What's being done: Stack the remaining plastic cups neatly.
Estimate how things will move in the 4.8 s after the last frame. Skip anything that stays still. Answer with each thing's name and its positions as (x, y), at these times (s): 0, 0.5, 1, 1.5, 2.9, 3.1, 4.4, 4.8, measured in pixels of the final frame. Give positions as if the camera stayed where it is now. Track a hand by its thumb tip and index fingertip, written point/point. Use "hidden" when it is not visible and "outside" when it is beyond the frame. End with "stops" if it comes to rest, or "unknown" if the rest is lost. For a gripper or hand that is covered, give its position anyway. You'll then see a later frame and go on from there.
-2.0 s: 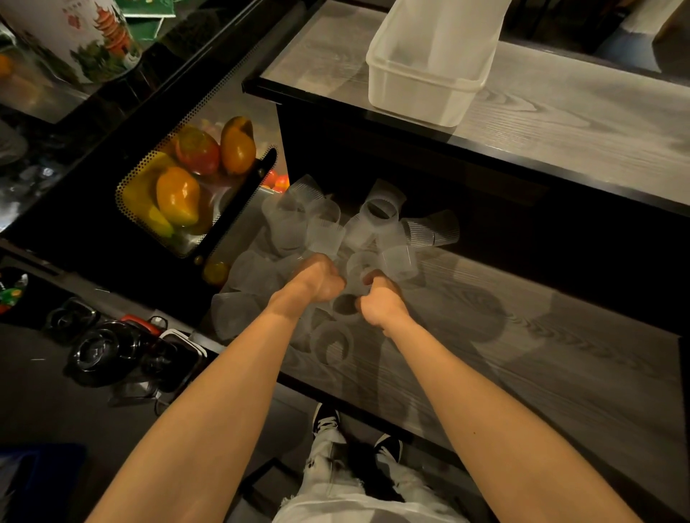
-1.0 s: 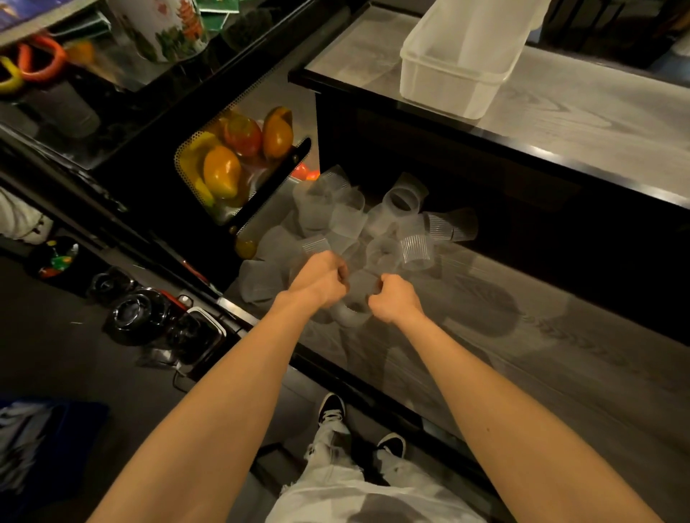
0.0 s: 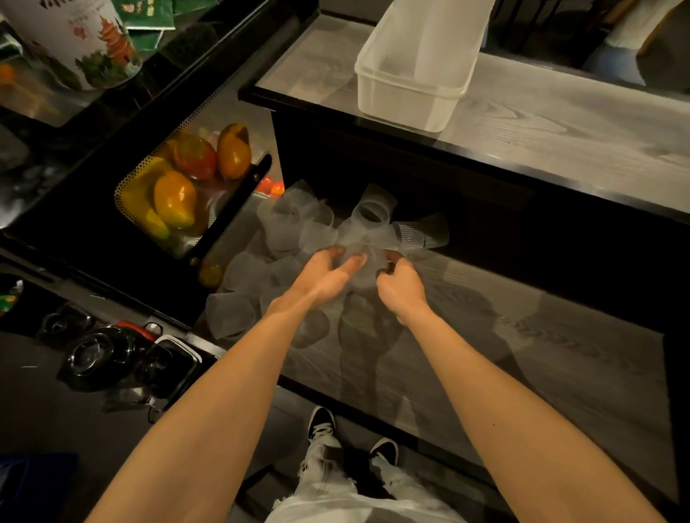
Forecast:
clear plastic cup: (364, 272) (360, 291) (365, 304) stops
clear plastic cup: (364, 263) (362, 280) hidden hidden hidden hidden hidden hidden
clear plastic cup: (391, 262) (391, 262) (384, 264) (384, 259) (365, 277) hidden hidden hidden
left hand: (364, 255)/(343, 249) (349, 277)/(348, 283) (358, 268)/(350, 274) (370, 253)/(370, 258) (355, 280)/(349, 281) (352, 243)/(349, 247) (352, 261)/(357, 262) (355, 262)/(358, 262)
right hand: (383, 273)/(383, 253) (373, 283)/(372, 284) (384, 271)/(393, 276) (389, 265)/(398, 260) (374, 294)/(384, 290) (374, 261)/(386, 267) (386, 274)/(389, 277) (391, 275)/(395, 279)

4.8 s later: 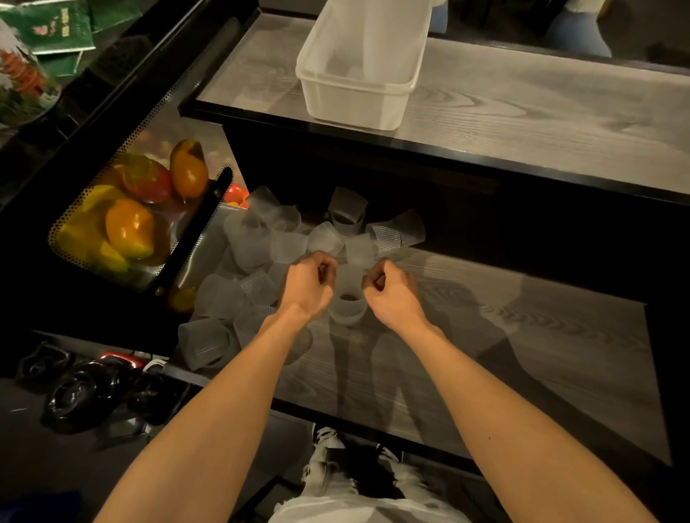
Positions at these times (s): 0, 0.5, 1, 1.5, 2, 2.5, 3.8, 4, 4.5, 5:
clear plastic cup: (360, 249) (360, 249) (356, 247) (360, 244) (358, 281) (358, 287) hidden hidden hidden hidden
clear plastic cup: (384, 235) (384, 235) (384, 235) (384, 235) (384, 235) (384, 235) (376, 246) (369, 245) (381, 250) (389, 239)
clear plastic cup: (410, 228) (410, 228) (410, 228) (410, 228) (410, 228) (410, 228) (401, 248) (393, 258) (399, 292) (400, 293)
left hand: (329, 271)/(332, 270) (344, 254)/(345, 250) (360, 254)/(348, 244) (337, 232)/(341, 237) (333, 270)/(342, 281) (346, 287)/(352, 275) (376, 250)/(384, 244) (376, 256)/(381, 249) (380, 261)/(381, 264) (386, 242)/(382, 246)
right hand: (367, 280)/(371, 284) (372, 264)/(376, 266) (370, 260)/(363, 255) (384, 239)/(383, 232) (372, 277)/(380, 288) (365, 293)/(375, 296) (393, 263)/(388, 255) (389, 267)/(389, 261) (397, 281)/(403, 269) (414, 287)/(421, 287)

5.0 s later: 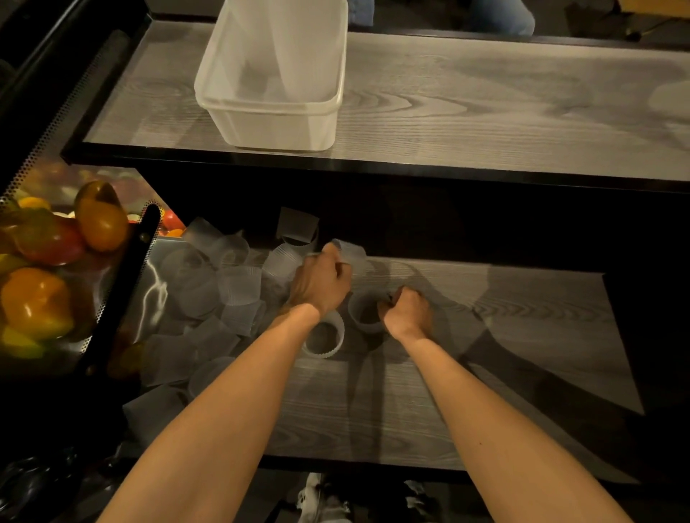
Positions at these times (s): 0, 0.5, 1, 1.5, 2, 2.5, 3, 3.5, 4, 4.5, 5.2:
clear plastic cup: (347, 259) (374, 281) (373, 285) (364, 280) (327, 298) hidden hidden hidden hidden hidden hidden
clear plastic cup: (369, 310) (379, 310) (379, 303) (366, 293) (328, 315) hidden hidden hidden hidden hidden hidden
clear plastic cup: (298, 226) (298, 226) (298, 226) (298, 226) (298, 226) (298, 226) (298, 226) (297, 225) (303, 244) (339, 258) (349, 241)
clear plastic cup: (282, 264) (282, 264) (282, 264) (282, 264) (282, 264) (282, 264) (299, 263) (291, 258) (292, 259) (292, 260) (318, 266)
left hand: (345, 263)/(341, 267) (361, 291)/(363, 298) (367, 298)/(360, 303) (354, 277)/(348, 259) (300, 279)/(315, 277) (306, 311)/(308, 298) (288, 274)/(280, 252) (289, 267)/(281, 246) (287, 274)/(285, 255) (287, 258)/(282, 251) (317, 283)/(327, 273)
right hand: (383, 302)/(390, 299) (405, 297)/(401, 296) (401, 283)/(391, 295) (378, 278)/(376, 274) (349, 279)/(350, 295) (331, 320)/(341, 307) (318, 270)/(322, 262) (302, 240)/(310, 241) (310, 255)/(315, 252) (348, 271)/(343, 271) (358, 256)/(354, 262)

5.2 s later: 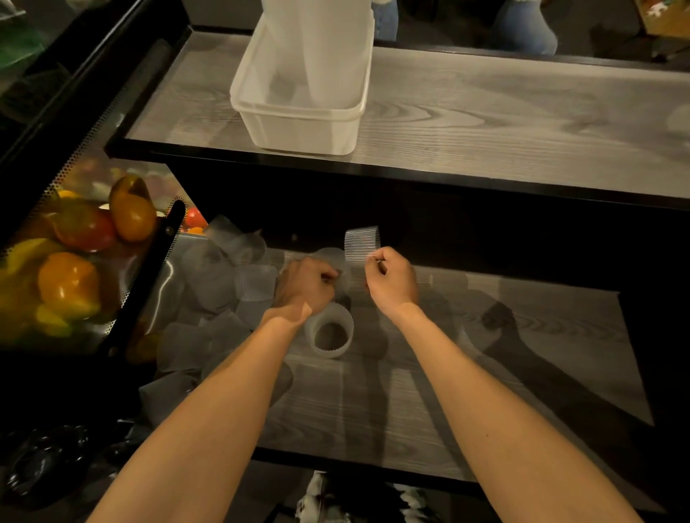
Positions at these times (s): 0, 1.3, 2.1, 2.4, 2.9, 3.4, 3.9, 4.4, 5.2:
clear plastic cup: (362, 244) (328, 265) (327, 309) hidden hidden hidden hidden hidden hidden
clear plastic cup: (330, 267) (326, 276) (329, 322) hidden hidden hidden hidden hidden hidden
clear plastic cup: (167, 397) (167, 397) (167, 397) (167, 397) (167, 397) (159, 396) (168, 391) (156, 399) (237, 386)
clear plastic cup: (227, 370) (227, 370) (227, 370) (227, 370) (229, 374) (230, 379) (237, 377) stops
left hand: (328, 283)/(339, 275) (315, 272)/(319, 266) (308, 287)/(314, 293) (309, 308)/(316, 318) (206, 321)/(218, 344) (179, 399)/(160, 404) (206, 383)/(182, 389) (177, 389)/(154, 392) (199, 384)/(226, 379)
right hand: (370, 258)/(366, 264) (339, 267)/(343, 253) (339, 298)/(348, 303) (337, 316)/(350, 320) (263, 328)/(267, 328) (239, 388)/(239, 372) (234, 397)/(246, 383) (244, 378)/(260, 358) (251, 362)/(257, 364)

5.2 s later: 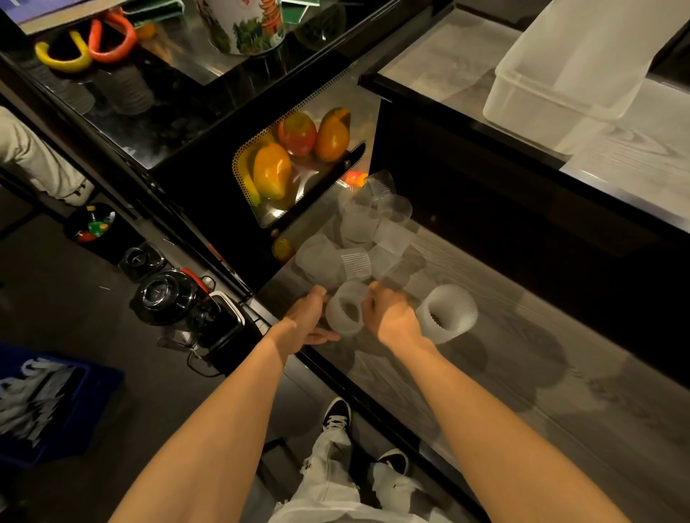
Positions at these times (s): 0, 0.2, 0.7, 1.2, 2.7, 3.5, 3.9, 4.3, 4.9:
clear plastic cup: (319, 259) (319, 259) (319, 259) (319, 259) (334, 263) (351, 267) (359, 268) (364, 270) (370, 271)
clear plastic cup: (356, 263) (356, 263) (356, 263) (344, 258) (357, 237) (357, 264) hidden hidden hidden
left hand: (322, 291)/(339, 300) (322, 285)/(337, 294) (331, 288)/(336, 295) (291, 255)/(295, 276) (320, 269)/(320, 256) (331, 258)/(339, 262) (344, 241)/(345, 258) (349, 259)/(355, 256) (351, 255)/(359, 256)
right hand: (368, 297)/(369, 302) (370, 294)/(374, 295) (372, 295)/(381, 289) (335, 256)/(339, 250) (367, 238)/(375, 240) (376, 262)/(374, 272) (389, 253)/(402, 249) (387, 257)/(406, 252) (400, 254)/(410, 229)

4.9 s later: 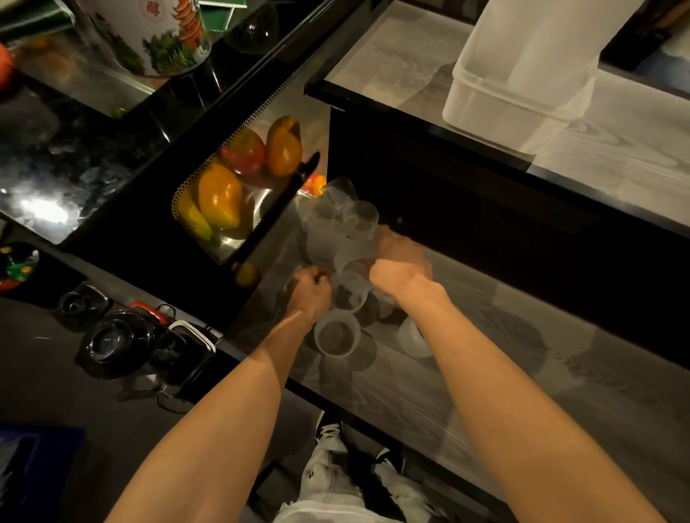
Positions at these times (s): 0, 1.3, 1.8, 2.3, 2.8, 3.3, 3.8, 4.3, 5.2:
clear plastic cup: (337, 333) (337, 333) (337, 333) (337, 333) (337, 333) (337, 333) (337, 333) (340, 336) (444, 312)
clear plastic cup: (347, 291) (356, 286) (356, 287) (356, 284) (359, 287) (352, 290) (339, 330) (341, 321) (453, 298)
clear plastic cup: hidden (380, 221) (369, 212) (376, 256) (365, 279) hidden hidden hidden hidden
left hand: (324, 276)/(333, 275) (350, 277)/(349, 266) (346, 269)/(352, 271) (341, 269)/(346, 266) (342, 268)/(347, 272) (335, 254)/(345, 254) (322, 307)/(326, 306) (320, 298)/(322, 297) (456, 286)/(443, 276)
right hand: (376, 269)/(382, 240) (387, 245)/(397, 233) (379, 250)/(379, 253) (366, 290)/(373, 289) (363, 285)/(373, 257) (363, 268)/(367, 275) (357, 324)/(360, 315) (350, 319)/(356, 318) (472, 296)/(460, 290)

